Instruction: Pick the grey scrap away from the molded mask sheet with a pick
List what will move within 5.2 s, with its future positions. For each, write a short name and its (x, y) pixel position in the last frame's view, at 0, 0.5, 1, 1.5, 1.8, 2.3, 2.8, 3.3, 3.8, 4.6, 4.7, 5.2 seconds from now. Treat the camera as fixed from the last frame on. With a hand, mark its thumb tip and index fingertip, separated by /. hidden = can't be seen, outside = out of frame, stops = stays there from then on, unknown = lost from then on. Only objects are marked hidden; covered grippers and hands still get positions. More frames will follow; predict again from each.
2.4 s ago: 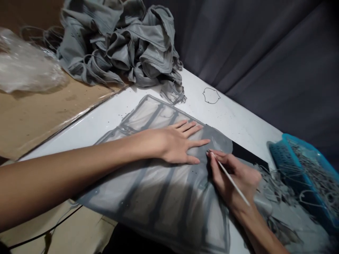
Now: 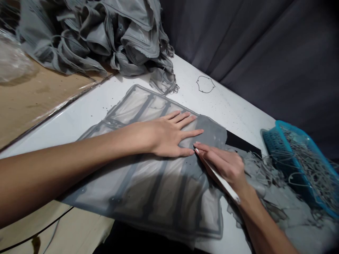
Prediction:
white pick with blade tip: (218, 176) (222, 161) (228, 158) (222, 167) (235, 160) (235, 168) (242, 161) (224, 158) stops
left hand: (196, 152)/(202, 131) (196, 153)/(203, 131) (196, 152)/(201, 131) (196, 152)/(201, 130) (198, 150)/(201, 130) (192, 143)/(199, 129) (191, 142)/(199, 129) (192, 143)/(201, 129) stops
right hand: (200, 154)/(196, 161) (201, 143)/(202, 153) (199, 147)/(202, 153) (199, 155)/(200, 159) (204, 150)/(209, 157) (205, 147)/(207, 154) (211, 144)/(204, 142) (199, 144)/(201, 155) stops

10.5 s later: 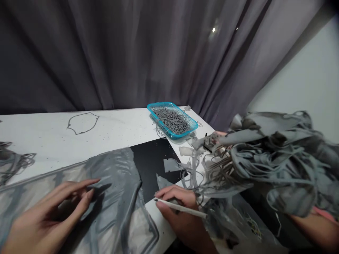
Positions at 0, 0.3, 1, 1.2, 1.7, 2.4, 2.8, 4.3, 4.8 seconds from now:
white pick with blade tip: (180, 208) (180, 205) (200, 211) (188, 204) (166, 193) (164, 188) (165, 189) hidden (167, 192)
black tweezers: hidden (207, 148) (207, 148) (207, 148) (207, 148) (207, 148) (207, 148) (203, 142) (203, 144)
right hand: (159, 205)/(160, 209) (160, 203)/(161, 207) (191, 184)/(183, 183) (188, 176)/(177, 176) (208, 162)/(203, 159) (208, 142)/(202, 141) (210, 134)/(210, 135) (209, 146)/(203, 143) (211, 149)/(206, 147)

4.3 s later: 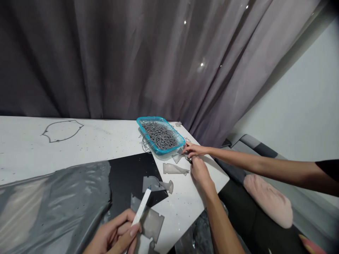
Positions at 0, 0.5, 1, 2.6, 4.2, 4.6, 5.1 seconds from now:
white pick with blade tip: hidden (137, 219) (139, 217) (141, 215) (34, 164) (43, 163) (62, 169)
pink utility knife: hidden hidden hidden (194, 163) (182, 156) stops
black tweezers: (189, 159) (190, 162) (185, 154) (177, 154) stops
right hand: (195, 164)/(190, 161) (197, 167)/(193, 165) (189, 159)/(185, 155) (199, 167)/(197, 167) unknown

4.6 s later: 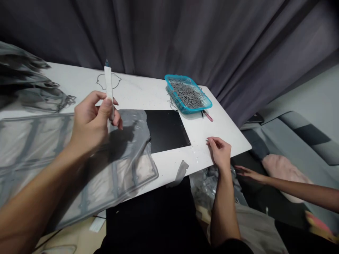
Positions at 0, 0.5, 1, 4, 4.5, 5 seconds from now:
white pick with blade tip: (109, 88) (120, 99) (122, 99) (121, 109) (132, 121) (142, 129)
grey scrap strip: (180, 174) (180, 175) (201, 146) (201, 138) stops
left hand: (117, 101)/(116, 107) (127, 104)/(124, 112) (129, 104)/(126, 112) (117, 105)/(117, 124) (131, 120)/(125, 132) (137, 129)/(137, 136)
right hand: (209, 139)/(207, 140) (184, 160)/(186, 163) (214, 141)/(213, 140) unknown

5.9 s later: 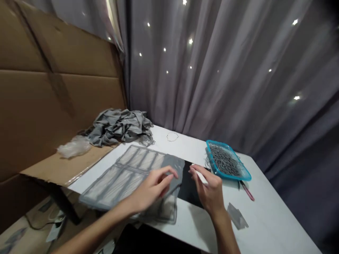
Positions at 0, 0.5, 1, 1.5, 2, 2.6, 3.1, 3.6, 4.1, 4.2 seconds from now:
white pick with blade tip: (201, 177) (193, 165) (192, 160) (192, 164) (191, 163) (191, 162) (177, 153) (177, 156) stops
grey molded mask sheet: (135, 180) (144, 181) (143, 182) (141, 182) (140, 184) (139, 182) (136, 184) stops
left hand: (176, 175)/(178, 177) (155, 194)/(157, 189) (153, 195)/(156, 194) (150, 202)/(158, 197) (151, 200)/(159, 196) (154, 184)/(157, 181) (167, 166)/(167, 156) stops
right hand: (192, 169)/(187, 167) (189, 158)/(188, 168) (183, 161)/(185, 163) (182, 161)/(184, 166) (182, 160)/(183, 164) (181, 159)/(182, 163) (168, 153)/(170, 155) (170, 155)/(172, 158) stops

